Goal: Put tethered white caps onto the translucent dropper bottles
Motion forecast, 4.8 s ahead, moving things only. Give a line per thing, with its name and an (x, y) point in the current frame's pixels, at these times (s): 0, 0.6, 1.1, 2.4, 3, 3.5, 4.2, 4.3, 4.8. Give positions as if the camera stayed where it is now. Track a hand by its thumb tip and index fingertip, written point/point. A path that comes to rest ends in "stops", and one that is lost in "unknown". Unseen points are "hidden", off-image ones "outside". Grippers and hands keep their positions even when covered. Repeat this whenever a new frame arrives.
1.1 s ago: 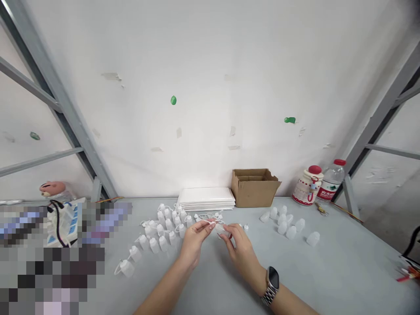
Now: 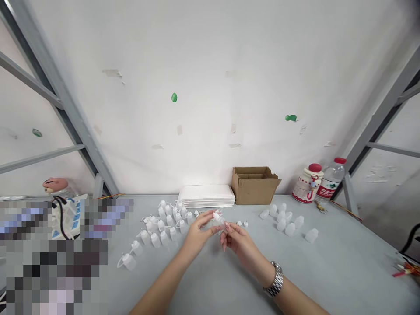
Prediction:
translucent dropper bottle with tethered white cap: (220, 221) (223, 220) (220, 230) (220, 229) (227, 223) (227, 221) (219, 229) stops
left hand: (220, 224)/(220, 216) (216, 219)/(217, 220) (212, 219)/(216, 221) (219, 223)/(221, 222) (218, 224)/(221, 225) (207, 212)/(209, 210) (210, 215)/(214, 217) stops
right hand: (226, 224)/(222, 233) (227, 223)/(224, 225) (225, 223)/(220, 243) (223, 229)/(221, 240) (232, 220)/(228, 233) (232, 219)/(226, 233) (225, 231)/(224, 243) stops

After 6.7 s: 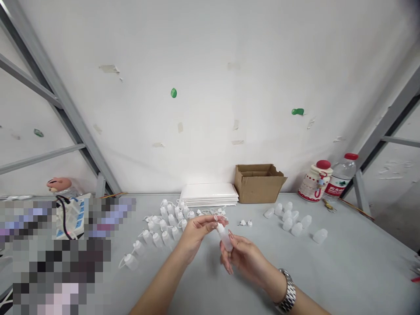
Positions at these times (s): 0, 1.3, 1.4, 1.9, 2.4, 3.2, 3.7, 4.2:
translucent dropper bottle with tethered white cap: (224, 236) (239, 214) (237, 214) (199, 235) (187, 234) stops
left hand: (217, 221)/(221, 219) (225, 237)/(231, 234) (225, 237)/(229, 233) (262, 306)/(244, 306) (254, 295)/(241, 300) (218, 228)/(215, 217) (216, 229)/(216, 222) (220, 230)/(222, 231)
right hand: (230, 232)/(223, 251) (240, 220)/(236, 224) (238, 218)/(233, 220) (197, 241)/(203, 240) (184, 245)/(191, 238) (249, 210)/(247, 210) (331, 237)/(337, 227) unknown

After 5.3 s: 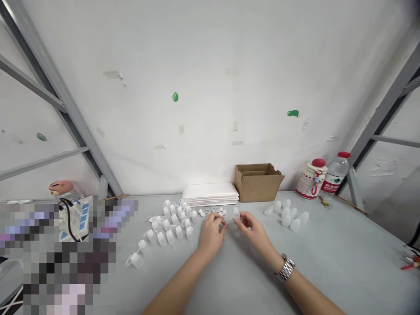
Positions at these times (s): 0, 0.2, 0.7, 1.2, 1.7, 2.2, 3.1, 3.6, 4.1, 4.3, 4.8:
translucent dropper bottle: (237, 215) (239, 215) (240, 215) (236, 220) (239, 218) (233, 226) (228, 232) (230, 229) (230, 226) (230, 227) (231, 232)
left hand: (224, 225)/(227, 226) (220, 222)/(223, 223) (221, 227)/(221, 227) (223, 227)/(225, 230) (227, 224)/(227, 215) (227, 222)/(228, 221) (223, 217)/(222, 218) (223, 219)/(227, 212) (225, 222)/(231, 217) (226, 223)/(233, 219) (225, 223)/(235, 221)
right hand: (234, 219)/(234, 217) (237, 217)/(237, 217) (237, 218)/(237, 219) (235, 223)/(232, 224) (241, 219)/(236, 219) (234, 228)/(232, 228) (226, 237)/(225, 237) (227, 232)/(227, 228) (228, 231)/(228, 230) (228, 231)/(228, 231) (233, 233)/(232, 238)

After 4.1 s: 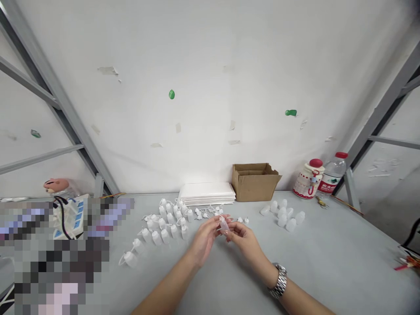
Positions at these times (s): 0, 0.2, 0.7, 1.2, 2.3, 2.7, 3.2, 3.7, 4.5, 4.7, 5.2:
translucent dropper bottle: (224, 226) (224, 227) (225, 231) (227, 233) (226, 230) (226, 227) (231, 219) (236, 214) (231, 218) stops
white cap with tether: (222, 220) (222, 220) (223, 221) (225, 222) (224, 222) (221, 223) (227, 213) (233, 207) (228, 212) (228, 213) (232, 214)
left hand: (220, 222)/(227, 216) (221, 223)/(228, 218) (220, 223)/(230, 221) (221, 223)/(232, 223) (220, 221)/(229, 218) (226, 226)/(225, 215) (217, 217)/(221, 214) (215, 222)/(219, 212) (217, 224)/(218, 221) (213, 225)/(217, 222) (214, 220)/(216, 216)
right hand: (223, 230)/(223, 230) (223, 231)/(223, 231) (228, 232)/(226, 238) (229, 236)/(226, 239) (228, 234)/(226, 237) (227, 232)/(229, 228) (231, 223)/(231, 224) (237, 217)/(235, 220) (232, 220)/(231, 225) (230, 222)/(231, 223) (228, 225)/(228, 224)

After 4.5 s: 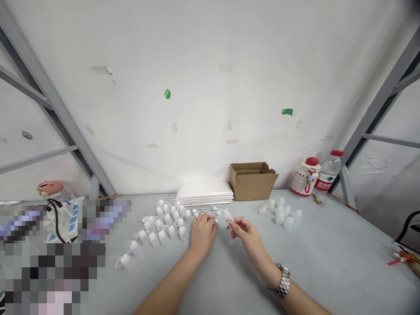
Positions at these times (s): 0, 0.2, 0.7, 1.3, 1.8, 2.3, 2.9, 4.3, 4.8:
translucent dropper bottle: (229, 218) (229, 219) (230, 220) (227, 220) (223, 221) (221, 229) stops
white cap with tether: (226, 212) (226, 212) (230, 213) (224, 215) (219, 213) (217, 222) stops
small white tip cap: (216, 220) (214, 221) (212, 218) (211, 219) (208, 215) (213, 216) stops
left hand: (215, 224)/(216, 221) (211, 224)/(215, 222) (212, 220)/(214, 215) (209, 221)/(215, 217) (210, 215)/(211, 212) (216, 217)/(216, 217) stops
right hand: (230, 220)/(229, 225) (228, 221)/(228, 223) (226, 224)/(226, 224) (228, 222)/(225, 229) (228, 224)/(223, 232) (226, 226)/(222, 238) (227, 223)/(223, 234) (228, 221)/(225, 236) (224, 226)/(225, 232)

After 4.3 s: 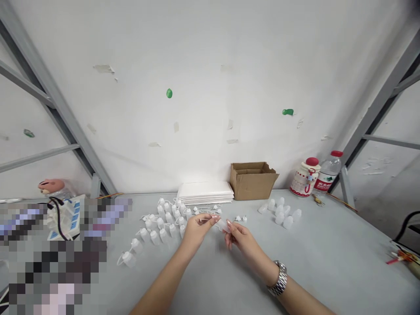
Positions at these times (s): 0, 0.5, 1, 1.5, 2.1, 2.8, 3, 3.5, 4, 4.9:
translucent dropper bottle: (223, 225) (222, 226) (224, 227) (225, 230) (224, 220) (224, 224) (224, 226) (233, 217) (230, 224) (229, 230)
white cap with tether: (219, 221) (218, 223) (220, 223) (220, 223) (221, 216) (216, 220) (216, 222) (227, 211) (223, 219) (221, 226)
left hand: (219, 217)/(219, 217) (217, 217)/(219, 217) (219, 220)/(222, 220) (220, 221)/(225, 221) (221, 221)/(222, 217) (209, 211)/(210, 205) (208, 211)/(211, 207) (211, 213)/(216, 207) (213, 213)/(215, 210) (214, 221)/(218, 215)
right hand: (229, 220)/(225, 235) (225, 224)/(225, 231) (223, 228)/(225, 233) (227, 225)/(224, 239) (227, 222)/(225, 229) (226, 229)/(224, 227) (226, 231)/(224, 228) (235, 220)/(233, 223) (233, 228)/(231, 229) (230, 236)/(228, 233)

